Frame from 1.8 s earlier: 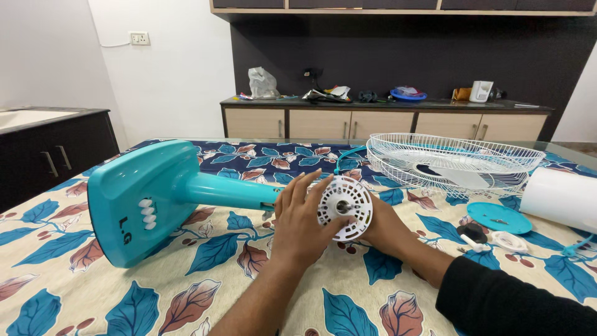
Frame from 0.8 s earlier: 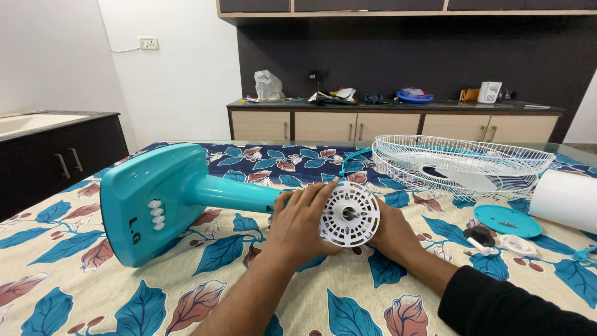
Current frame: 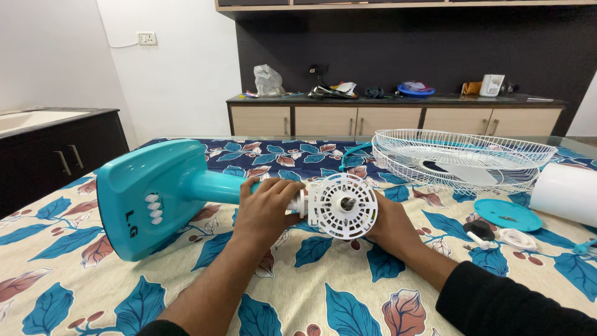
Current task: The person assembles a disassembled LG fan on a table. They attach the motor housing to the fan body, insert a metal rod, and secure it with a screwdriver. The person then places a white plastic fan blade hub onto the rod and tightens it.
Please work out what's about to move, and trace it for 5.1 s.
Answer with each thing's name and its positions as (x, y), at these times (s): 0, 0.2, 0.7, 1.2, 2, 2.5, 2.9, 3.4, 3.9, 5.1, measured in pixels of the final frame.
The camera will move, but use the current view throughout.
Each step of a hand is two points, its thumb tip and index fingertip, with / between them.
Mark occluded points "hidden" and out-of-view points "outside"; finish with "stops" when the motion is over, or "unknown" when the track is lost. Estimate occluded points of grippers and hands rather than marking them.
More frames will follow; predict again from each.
yellow screwdriver: hidden hidden hidden hidden (387, 211) (407, 154) (379, 161) (372, 165) (371, 164) (354, 174)
left hand: (303, 223)/(303, 184) (303, 226)/(305, 189) (310, 227)/(306, 190) (316, 223)/(306, 189) (317, 223)/(305, 191) (317, 224)/(303, 188) (314, 220)/(303, 188) stops
right hand: (352, 229)/(357, 195) (352, 230)/(358, 197) (354, 230)/(358, 199) (353, 230)/(357, 195) (373, 226)/(366, 190) (400, 157)/(393, 158) (373, 164)/(369, 162) (364, 170)/(362, 167) (362, 170)/(359, 164) (355, 180)/(347, 162)

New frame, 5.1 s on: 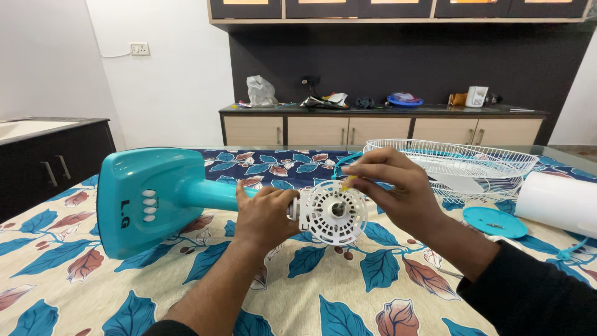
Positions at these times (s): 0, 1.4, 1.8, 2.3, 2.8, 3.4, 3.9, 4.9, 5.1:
right hand: (351, 188)/(342, 170) (358, 187)/(347, 158) (348, 190)/(338, 164) (353, 192)/(340, 169) (351, 198)/(338, 175) (356, 182)/(339, 162) (348, 185)/(337, 170) (350, 178)/(340, 162) (354, 177)/(337, 157)

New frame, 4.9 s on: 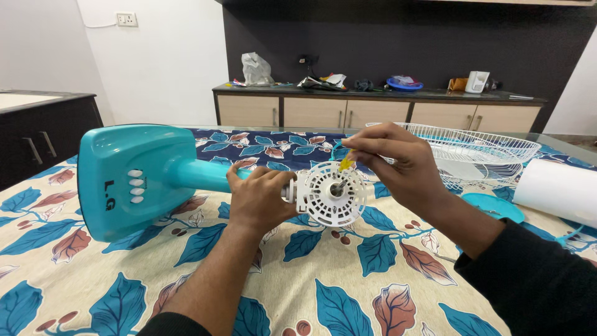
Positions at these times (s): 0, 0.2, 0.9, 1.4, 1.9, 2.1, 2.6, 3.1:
yellow screwdriver: (346, 162) (347, 159) (346, 159) (343, 162) (352, 155) (350, 163) (364, 164) (348, 157)
right hand: (354, 161)/(343, 143) (358, 160)/(341, 139) (355, 160)/(341, 140) (352, 163)/(339, 149) (360, 156)/(348, 140) (357, 167)/(346, 151) (357, 168)/(352, 156) (356, 163)/(356, 154)

